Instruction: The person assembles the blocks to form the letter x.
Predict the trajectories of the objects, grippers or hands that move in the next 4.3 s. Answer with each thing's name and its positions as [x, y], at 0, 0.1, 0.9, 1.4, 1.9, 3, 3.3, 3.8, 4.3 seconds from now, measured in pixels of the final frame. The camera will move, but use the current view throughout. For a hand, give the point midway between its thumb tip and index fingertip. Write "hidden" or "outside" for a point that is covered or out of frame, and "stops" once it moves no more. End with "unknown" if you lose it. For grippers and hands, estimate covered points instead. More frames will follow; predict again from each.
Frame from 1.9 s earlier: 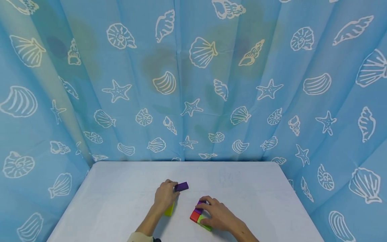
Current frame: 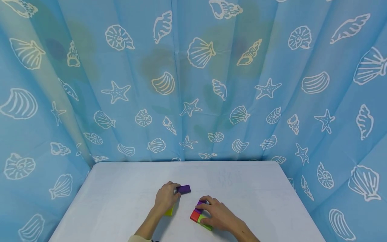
purple rectangular block: [183, 190] [184, 190] [187, 195] [187, 198] [187, 203] [186, 209] stops
left hand: [184, 187] [184, 188] [187, 191] [187, 194] [188, 197] [187, 204] stops

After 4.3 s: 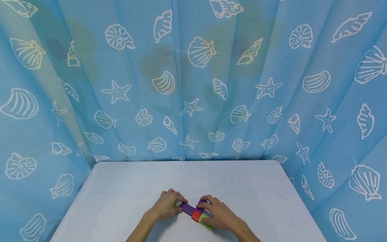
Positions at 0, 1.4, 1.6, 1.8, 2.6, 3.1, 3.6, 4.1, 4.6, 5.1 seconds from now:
yellow rectangular block: [170, 208] [170, 208] [170, 208] [170, 204] [171, 206] [173, 207] [178, 212] [187, 222] [190, 224] [192, 224]
left hand: [189, 203] [180, 195] [179, 198] [178, 201] [177, 203] [179, 203] [186, 209] [194, 220] [196, 222] [198, 221]

